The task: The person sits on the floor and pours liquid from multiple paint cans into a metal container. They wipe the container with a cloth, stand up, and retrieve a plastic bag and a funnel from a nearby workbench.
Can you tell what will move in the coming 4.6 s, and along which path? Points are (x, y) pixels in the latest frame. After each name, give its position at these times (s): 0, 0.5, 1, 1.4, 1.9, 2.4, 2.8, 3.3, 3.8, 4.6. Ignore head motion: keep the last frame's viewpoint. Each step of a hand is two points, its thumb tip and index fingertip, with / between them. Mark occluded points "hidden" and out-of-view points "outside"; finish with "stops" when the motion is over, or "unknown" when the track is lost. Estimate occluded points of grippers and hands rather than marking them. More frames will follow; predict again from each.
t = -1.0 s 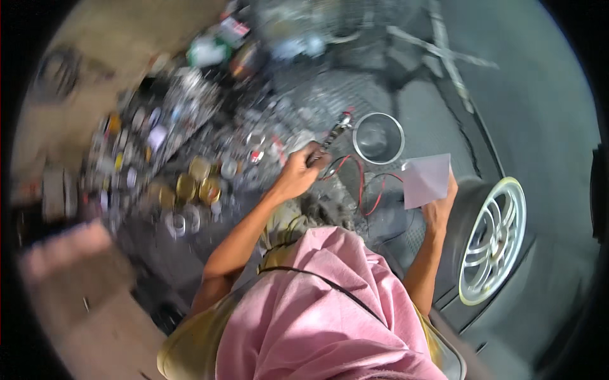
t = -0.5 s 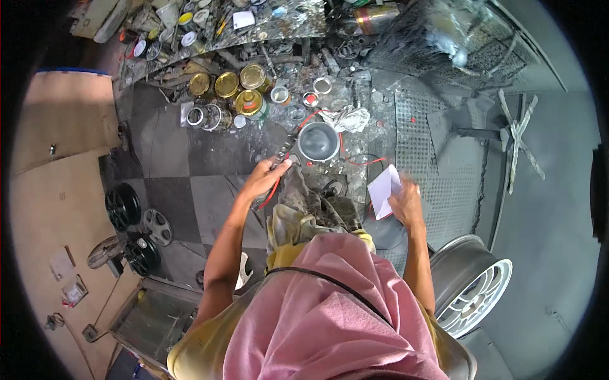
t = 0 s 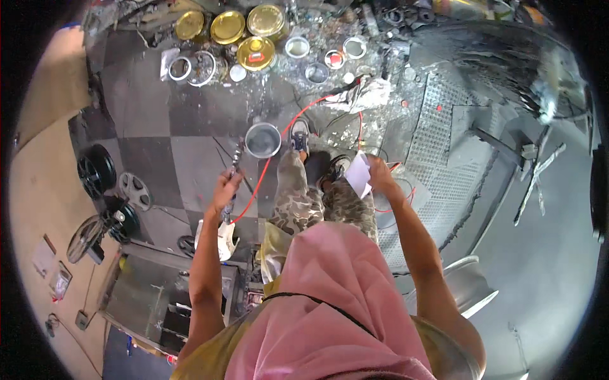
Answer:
spray gun with metal cup: (249, 147) (281, 90) (297, 78) (305, 75) (313, 71) (357, 91) (366, 94) (327, 75) (285, 93) (293, 110)
white paper paint strainer: (358, 175) (345, 123) (340, 122) (340, 122) (340, 122) (340, 122) (340, 122) (340, 122) (334, 121) (315, 113)
white cloth rag: (364, 94) (364, 94) (366, 92) (357, 87) (374, 94) (365, 103) (384, 94) (394, 88) (388, 91) (388, 91)
left hand: (242, 174)/(242, 179) (281, 109)/(277, 115) (293, 97)/(285, 94) (297, 95)/(289, 91) (302, 83)/(294, 97) (344, 105)/(334, 117) (354, 107)/(346, 121) (314, 97)/(303, 106) (280, 108)/(278, 116) (295, 119)/(291, 128)
right hand: (367, 171)/(366, 157) (346, 116)/(345, 114) (350, 96)/(363, 86) (378, 85)/(384, 81) (396, 104)/(395, 98) (396, 85)/(385, 68) (391, 102)/(387, 88) (404, 74)/(415, 71) (338, 116)/(345, 116) (313, 122)/(311, 112)

